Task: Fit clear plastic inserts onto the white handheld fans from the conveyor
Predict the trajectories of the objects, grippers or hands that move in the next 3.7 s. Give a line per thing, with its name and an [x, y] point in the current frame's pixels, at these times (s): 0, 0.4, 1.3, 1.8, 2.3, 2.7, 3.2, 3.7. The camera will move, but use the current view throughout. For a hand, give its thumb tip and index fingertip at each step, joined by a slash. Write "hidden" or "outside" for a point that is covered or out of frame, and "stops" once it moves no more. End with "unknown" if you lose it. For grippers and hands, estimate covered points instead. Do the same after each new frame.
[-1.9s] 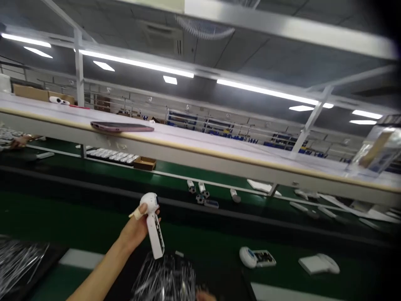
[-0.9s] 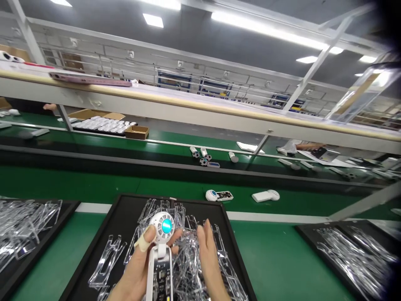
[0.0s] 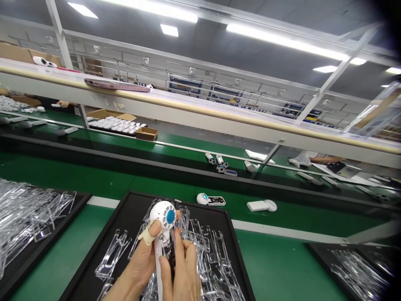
white handheld fan: [164, 242] [173, 235] [173, 200] [161, 172] [160, 177] stops
white handheld fan: [211, 200] [211, 200] [211, 200] [211, 200] [194, 182] [195, 192] [176, 220] [185, 246]
clear plastic insert: [170, 258] [176, 250] [180, 211] hidden hidden hidden hidden hidden
clear plastic insert: hidden hidden hidden hidden hidden [198, 241] [205, 247] [205, 227]
left hand: [158, 219]/[170, 210] [171, 224]/[177, 214] [179, 191]/[176, 193] [172, 181]/[167, 178] [183, 187]/[183, 175] [172, 174]/[168, 171] [171, 192]/[170, 191] [181, 216]/[183, 216]
right hand: [164, 258]/[177, 229] [173, 264]/[184, 231] [204, 230]/[195, 229] unknown

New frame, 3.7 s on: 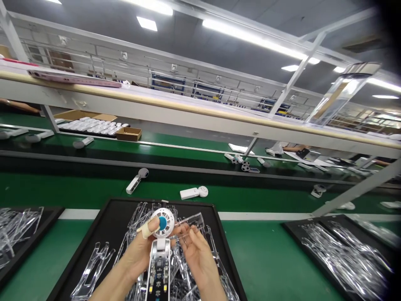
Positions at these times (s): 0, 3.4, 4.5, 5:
white handheld fan: [160, 253] [107, 174] stops
white handheld fan: [194, 192] [157, 197] [168, 226] [172, 216]
clear plastic insert: [189, 225] [107, 179] stops
clear plastic insert: hidden [182, 220] [181, 234] [184, 226]
left hand: [162, 219]/[166, 218] [154, 173]/[156, 171] [180, 220]/[176, 213] [181, 206]/[178, 205]
right hand: [192, 229]/[190, 228] [181, 219]/[182, 206] [193, 224]/[187, 218] [202, 216]/[191, 227]

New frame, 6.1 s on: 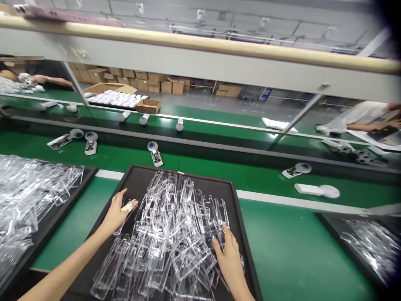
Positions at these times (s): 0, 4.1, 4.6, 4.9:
white handheld fan: [318, 191] [228, 186] [187, 211] [188, 205]
clear plastic insert: hidden hidden [205, 213] [196, 220]
left hand: [135, 201]/[127, 190] [183, 179]/[195, 181] [169, 182]/[177, 180] [173, 185]/[180, 177]
right hand: [218, 237]/[223, 225] [231, 193]/[218, 183] [202, 208]/[204, 189] [190, 212]/[195, 190]

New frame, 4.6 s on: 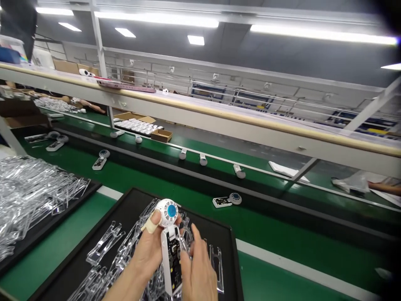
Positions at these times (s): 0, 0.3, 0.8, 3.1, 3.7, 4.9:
white handheld fan: [170, 244] [172, 237] [182, 231] [130, 162] stops
white handheld fan: [227, 200] [227, 200] [227, 200] [225, 218] [212, 235] [207, 241]
clear plastic insert: [184, 247] [174, 252] [194, 248] [129, 166] stops
clear plastic insert: hidden hidden hidden [255, 255] [210, 251] [217, 254]
left hand: [162, 210]/[170, 210] [164, 213]/[172, 207] [193, 229]/[191, 224] [227, 193]/[216, 184] [224, 219]/[209, 197] [214, 227]/[207, 229]
right hand: [188, 247]/[194, 226] [174, 249]/[184, 225] [196, 249]/[199, 229] [247, 256]/[256, 239] [209, 256]/[221, 233] [224, 236]/[221, 249]

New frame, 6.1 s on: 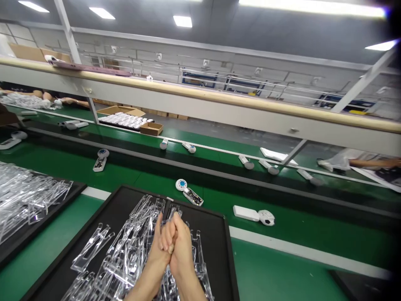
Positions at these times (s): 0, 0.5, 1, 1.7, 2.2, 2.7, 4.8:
white handheld fan with soccer-ball pattern: [254, 215] [254, 215] [254, 215] [254, 215] [232, 207] [274, 241] hidden
clear plastic insert: hidden hidden hidden [205, 283] [213, 261] [221, 241] hidden
left hand: [178, 234]/[163, 216] [175, 238]/[153, 208] [175, 226]/[170, 215] [203, 206]/[206, 208] [234, 216]/[232, 201] [226, 193]/[226, 191] unknown
right hand: [176, 212]/[173, 238] [184, 223]/[176, 248] [196, 231]/[187, 235] [218, 284]/[211, 279] unknown

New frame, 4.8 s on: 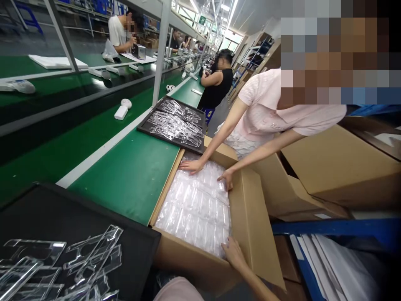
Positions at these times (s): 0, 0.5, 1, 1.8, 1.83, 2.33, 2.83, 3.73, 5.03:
plastic bag of clear inserts: [190, 228] [197, 231] [197, 234] [194, 213] [191, 207] [66, 258] [49, 248] [56, 240] [26, 252]
right hand: [221, 241]/[222, 239] [221, 233]/[225, 234] [214, 226]/[217, 230] [194, 200]/[184, 201] [191, 198]/[181, 198] [48, 259]/[52, 257] unknown

